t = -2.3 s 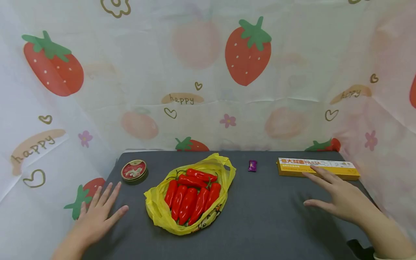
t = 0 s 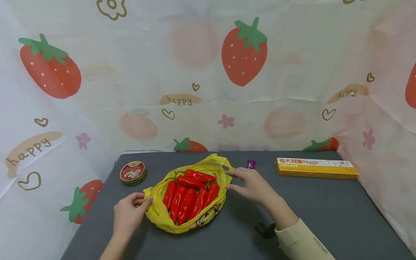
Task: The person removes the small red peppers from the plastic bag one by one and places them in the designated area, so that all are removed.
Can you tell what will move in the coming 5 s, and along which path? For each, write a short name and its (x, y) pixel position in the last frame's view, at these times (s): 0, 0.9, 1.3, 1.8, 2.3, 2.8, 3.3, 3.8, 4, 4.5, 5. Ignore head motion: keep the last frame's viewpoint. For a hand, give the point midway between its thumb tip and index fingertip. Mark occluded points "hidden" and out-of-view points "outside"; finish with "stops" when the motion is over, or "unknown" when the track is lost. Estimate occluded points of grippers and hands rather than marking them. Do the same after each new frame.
small red pepper: (190, 182) (190, 182) (190, 182) (190, 182) (187, 181) (184, 171) (196, 169) (209, 170) (219, 171) (242, 173) (268, 178)
right hand: (222, 178) (201, 170) (193, 166) (186, 172) (181, 176) (177, 162) (191, 162) (205, 160) (213, 160) (236, 161) (262, 165)

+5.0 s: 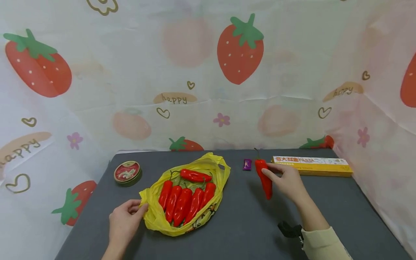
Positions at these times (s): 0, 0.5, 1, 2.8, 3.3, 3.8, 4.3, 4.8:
small red pepper: (265, 178) (293, 187) (317, 193) (348, 210) stops
right hand: (258, 164) (285, 173) (308, 177) (334, 195) (334, 198) (334, 190) (313, 178) (284, 173)

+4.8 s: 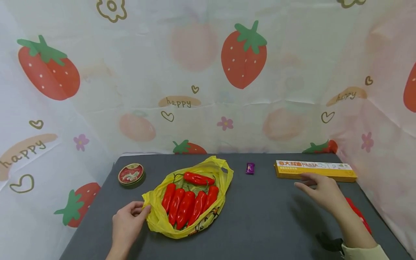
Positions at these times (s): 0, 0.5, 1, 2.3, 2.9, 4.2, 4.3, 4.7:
small red pepper: (198, 179) (198, 179) (198, 179) (198, 179) (196, 178) (193, 174) (192, 172) (191, 165)
right hand: (287, 177) (262, 173) (244, 170) (208, 169) (194, 169) (192, 172) (191, 170) (191, 166)

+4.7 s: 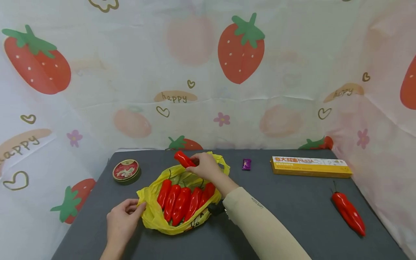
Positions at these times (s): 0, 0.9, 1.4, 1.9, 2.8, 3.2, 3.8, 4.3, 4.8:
small red pepper: (187, 162) (199, 167) (213, 169) (234, 170) (256, 178) (274, 182) (291, 186) (313, 197) (328, 204)
right hand: (186, 163) (197, 168) (211, 169) (230, 170) (252, 176) (266, 178) (283, 183) (302, 193) (319, 200)

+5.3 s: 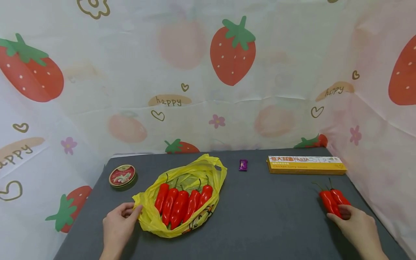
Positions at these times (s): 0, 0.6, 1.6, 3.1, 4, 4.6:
small red pepper: (342, 201) (342, 201) (342, 201) (344, 202) (348, 207) (348, 207)
small red pepper: (333, 207) (334, 208) (337, 209) (337, 213) stops
right hand: (322, 205) (324, 206) (329, 204) (317, 188) (264, 171) (237, 167)

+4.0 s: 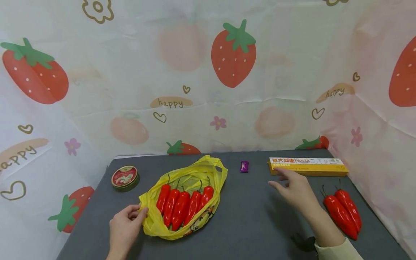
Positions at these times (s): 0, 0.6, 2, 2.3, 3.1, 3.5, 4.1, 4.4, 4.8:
small red pepper: (206, 197) (206, 197) (206, 197) (205, 199) (206, 197) (208, 191) (230, 189) (243, 192) (260, 192)
right hand: (265, 172) (238, 168) (205, 181) (203, 186) (204, 182) (207, 171) (224, 170) (236, 172) (255, 174)

